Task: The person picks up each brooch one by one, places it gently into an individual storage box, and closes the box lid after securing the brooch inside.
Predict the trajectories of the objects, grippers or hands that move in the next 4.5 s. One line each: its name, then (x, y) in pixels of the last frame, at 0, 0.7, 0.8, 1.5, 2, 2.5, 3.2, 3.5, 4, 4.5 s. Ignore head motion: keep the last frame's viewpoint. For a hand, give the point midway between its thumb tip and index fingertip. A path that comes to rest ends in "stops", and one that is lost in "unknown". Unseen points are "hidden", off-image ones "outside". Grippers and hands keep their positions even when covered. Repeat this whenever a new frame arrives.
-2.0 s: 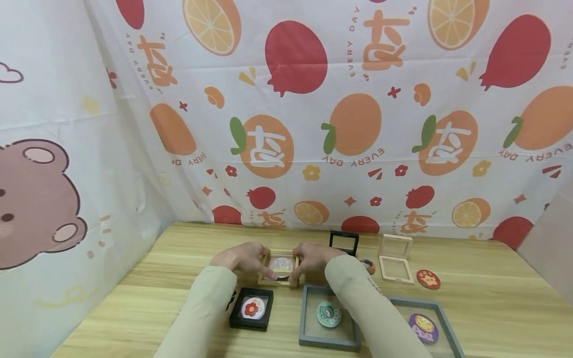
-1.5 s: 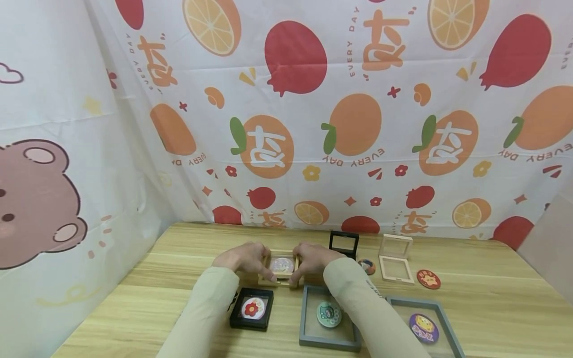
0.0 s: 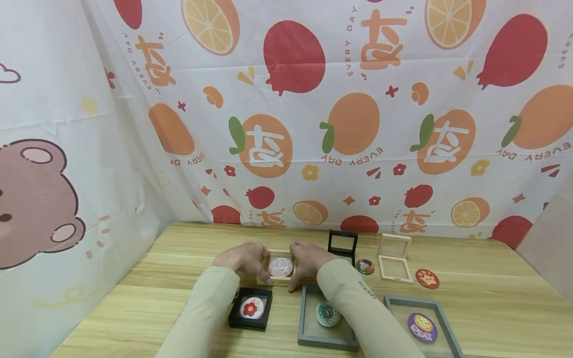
left hand: (251, 278) (250, 278) (250, 278) (251, 277) (252, 279) (251, 279) (266, 255) (274, 258) (286, 261) (298, 263)
right hand: (275, 277) (274, 276) (274, 276) (273, 276) (273, 276) (273, 276) (278, 274) (285, 269) (302, 268) (320, 265)

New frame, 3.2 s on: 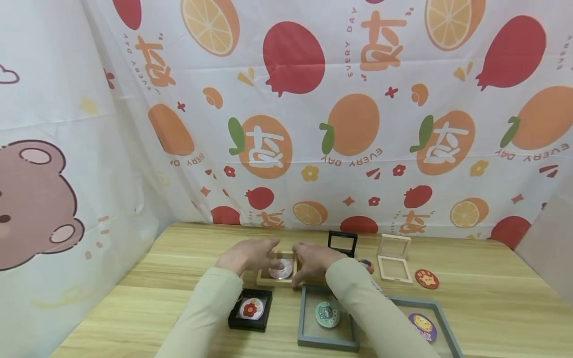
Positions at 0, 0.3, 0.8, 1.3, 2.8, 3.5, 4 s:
left hand: (266, 256) (274, 258) (286, 261) (298, 263) (313, 268) (314, 271) (307, 271)
right hand: (277, 275) (284, 269) (302, 268) (320, 266) (348, 269) stops

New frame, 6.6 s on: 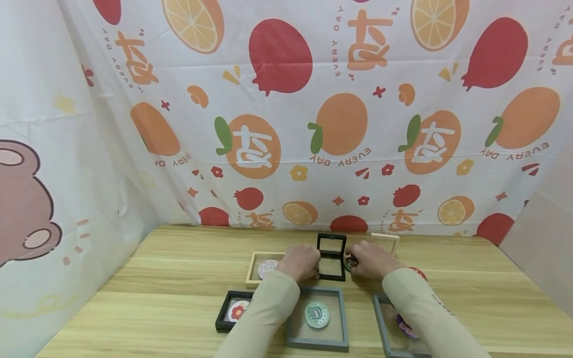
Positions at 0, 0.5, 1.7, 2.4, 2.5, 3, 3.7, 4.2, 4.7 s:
small multicolored round brooch: (351, 264) (348, 263) (341, 265) (339, 266) (337, 266) (334, 265) stops
right hand: (338, 265) (335, 268) (330, 269) (327, 270) (326, 270) (323, 271) (320, 271) (318, 269) (317, 267)

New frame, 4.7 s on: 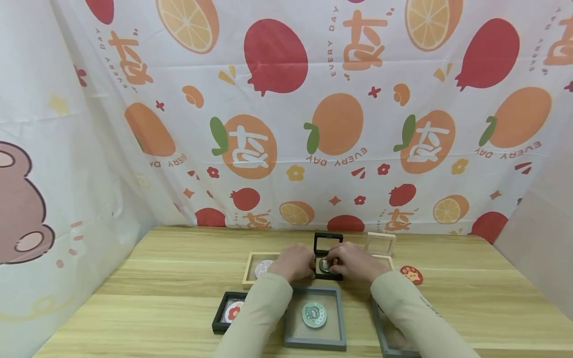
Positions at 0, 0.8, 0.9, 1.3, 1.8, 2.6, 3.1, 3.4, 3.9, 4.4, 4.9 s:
left hand: (296, 277) (294, 242) (294, 242) (296, 235) (302, 233) (302, 233) (305, 238) (307, 240) (307, 245) (303, 251) (309, 253)
right hand: (314, 267) (329, 239) (328, 238) (326, 236) (323, 236) (321, 243) (319, 245) (319, 248) (318, 248) (318, 250) (318, 254)

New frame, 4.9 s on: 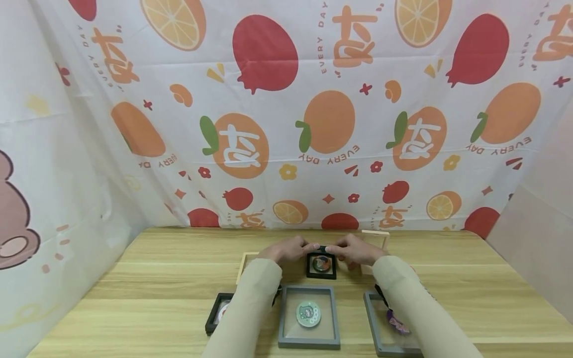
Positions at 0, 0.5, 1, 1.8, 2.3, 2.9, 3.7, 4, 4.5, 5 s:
left hand: (303, 252) (303, 254) (304, 256) (301, 265) (294, 267) (295, 270) stops
right hand: (312, 253) (313, 256) (313, 258) (312, 263) (313, 268) (315, 270) (320, 272) stops

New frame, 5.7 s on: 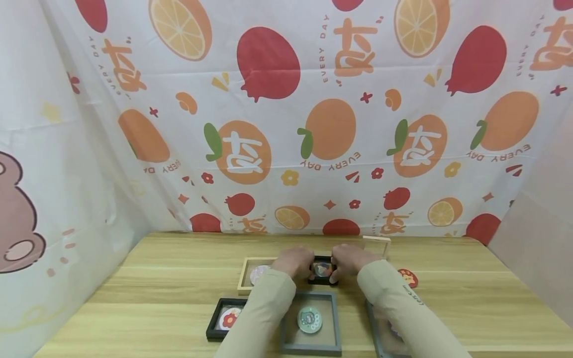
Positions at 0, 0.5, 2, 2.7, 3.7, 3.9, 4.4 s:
left hand: (295, 278) (295, 279) (336, 270) (351, 274) (350, 274) (350, 279) (349, 274)
right hand: (321, 280) (320, 279) (350, 265) (365, 270) (388, 269) stops

